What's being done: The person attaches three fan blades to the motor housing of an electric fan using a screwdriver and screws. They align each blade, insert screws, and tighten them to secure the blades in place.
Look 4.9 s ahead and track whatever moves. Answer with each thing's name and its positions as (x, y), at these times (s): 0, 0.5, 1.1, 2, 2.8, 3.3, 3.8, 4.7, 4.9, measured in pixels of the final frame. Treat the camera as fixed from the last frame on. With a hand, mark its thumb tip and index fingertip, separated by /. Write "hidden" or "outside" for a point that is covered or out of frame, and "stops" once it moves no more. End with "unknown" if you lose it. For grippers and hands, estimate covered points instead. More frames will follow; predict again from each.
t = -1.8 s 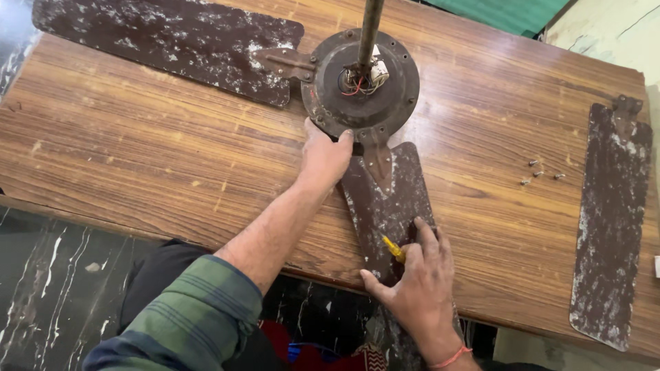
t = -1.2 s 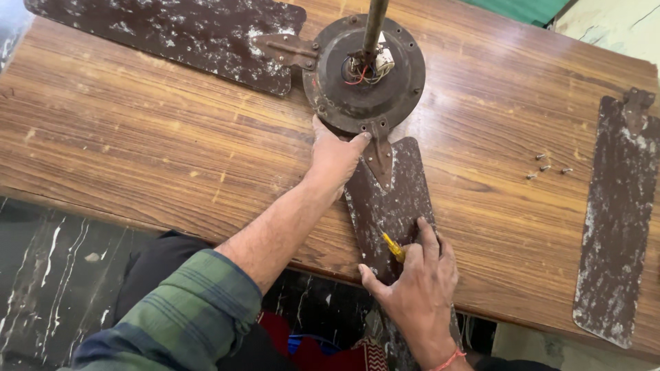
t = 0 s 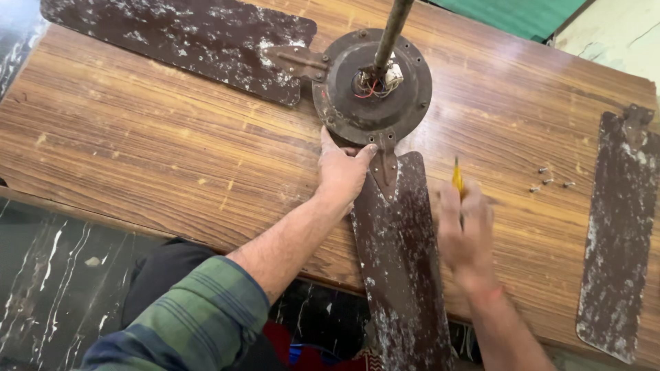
worn brown fan blade: (400, 258) (396, 236) (395, 234) (394, 240) (394, 239) (392, 242) (392, 238) stops
yellow screwdriver: (457, 178) (428, 139) (432, 144) (426, 152) (418, 160) (422, 156) stops
right hand: (440, 189)/(433, 210) (398, 150)/(416, 159) (398, 155)/(422, 153) (398, 155)/(412, 154) (400, 154)/(417, 166) (401, 153)/(422, 162) (403, 152)/(424, 160) (398, 155)/(421, 162) (399, 156)/(420, 163)

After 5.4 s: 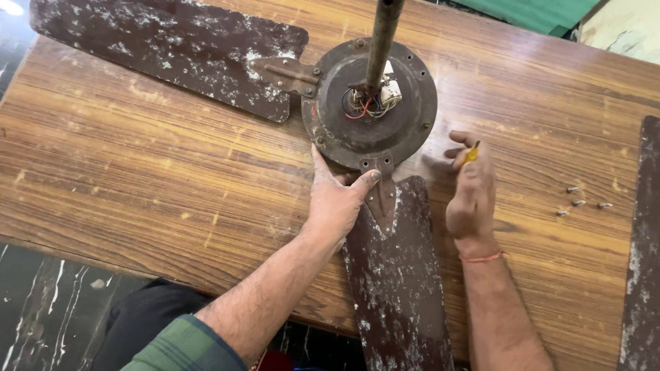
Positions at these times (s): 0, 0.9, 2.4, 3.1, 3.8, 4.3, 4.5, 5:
yellow screwdriver: (472, 154) (445, 154) hidden (433, 140) stops
small metal screw: (571, 189) (571, 189) (392, 148) (393, 158) (385, 163) stops
right hand: (467, 159)/(448, 158) (441, 162)/(462, 156) (394, 155)/(401, 151) (395, 161)/(401, 155) (385, 170)/(389, 165) (386, 170)/(391, 165) (383, 170)/(387, 154) (380, 171)/(388, 154)

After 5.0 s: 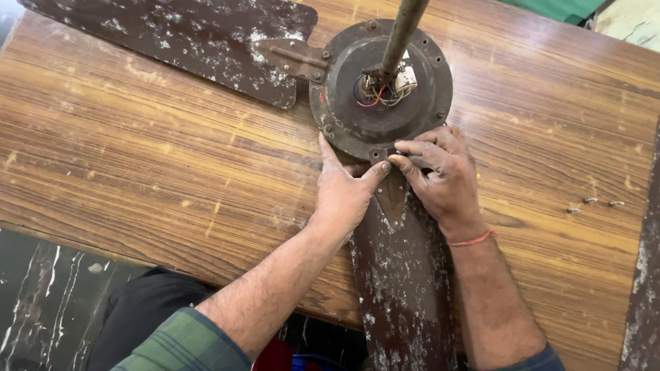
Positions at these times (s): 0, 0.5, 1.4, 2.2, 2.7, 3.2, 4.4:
small metal screw: (397, 151) (417, 144) (405, 147) (401, 151) stops
right hand: (391, 161)/(400, 143) (410, 149)/(424, 146) (406, 155)/(410, 146) (403, 161)/(404, 154) (396, 159)/(398, 146) (392, 157)/(407, 150) (398, 155)/(405, 148)

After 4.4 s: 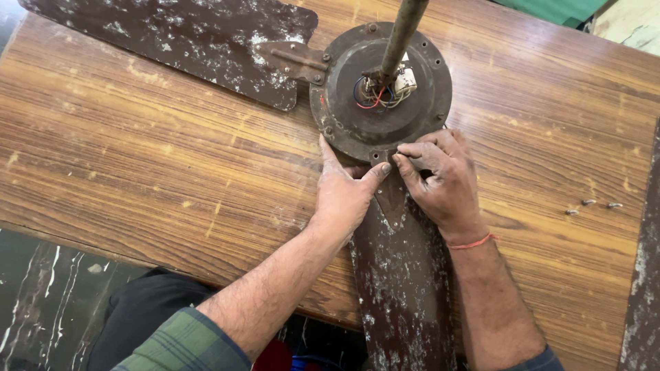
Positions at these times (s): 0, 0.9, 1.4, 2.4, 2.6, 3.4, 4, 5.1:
worn brown fan blade: (401, 268) (401, 268) (402, 268) (401, 268) (402, 268) (402, 269) (402, 269) (403, 282)
right hand: (397, 157)/(403, 150) (397, 156)/(398, 146) (401, 158)/(395, 146) (396, 163)/(398, 141) (399, 157)/(399, 146) (398, 160)/(399, 146) (394, 160)/(408, 149) (486, 142)/(498, 136)

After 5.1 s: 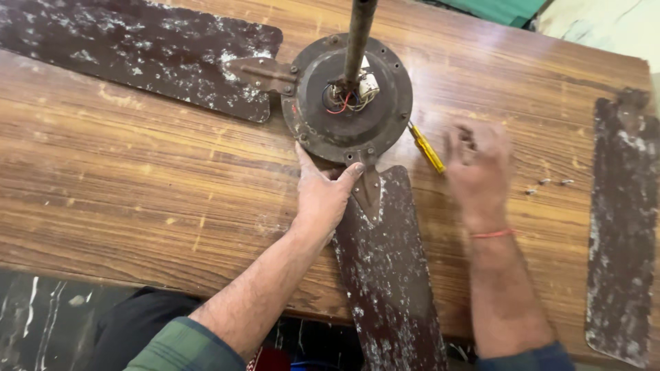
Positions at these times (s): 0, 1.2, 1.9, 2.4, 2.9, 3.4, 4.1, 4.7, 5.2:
worn brown fan blade: (385, 268) (390, 275) stops
yellow screwdriver: (426, 147) (426, 147) (426, 147) (426, 147) (426, 147) (426, 147) (426, 147) (426, 147) (438, 133)
small metal screw: (530, 192) (362, 157) (352, 155) stops
left hand: (361, 168)/(295, 138) (357, 171)/(302, 142) (359, 171)/(303, 141) (358, 170)/(303, 142) (358, 171)/(306, 139) (357, 170)/(310, 141) (355, 170)/(309, 141) stops
right hand: (448, 136)/(458, 131) (365, 160)/(374, 151) (366, 161)/(363, 152) (362, 166)/(359, 159) (352, 163)/(345, 149) (347, 161)/(361, 153) (344, 168)/(351, 140) (444, 148)/(460, 139) (452, 141)/(457, 132)

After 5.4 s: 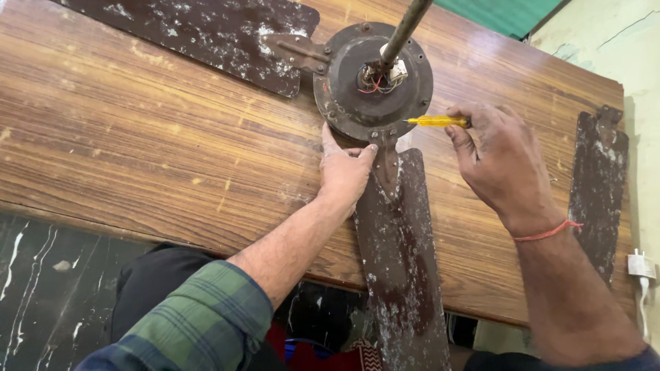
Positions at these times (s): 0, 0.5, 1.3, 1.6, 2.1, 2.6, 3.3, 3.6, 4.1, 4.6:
yellow screwdriver: (435, 121) (416, 129) (404, 128) (409, 121) (403, 126) (403, 129) (406, 129) stops
right hand: (448, 129)/(451, 116) (434, 133)/(426, 119) (404, 125)/(429, 119) (412, 123)/(429, 109) (403, 117)/(430, 108) (412, 117)/(429, 112) (407, 124)/(441, 121) (405, 125)/(439, 125) (413, 125)/(429, 115) (406, 126)/(433, 122)

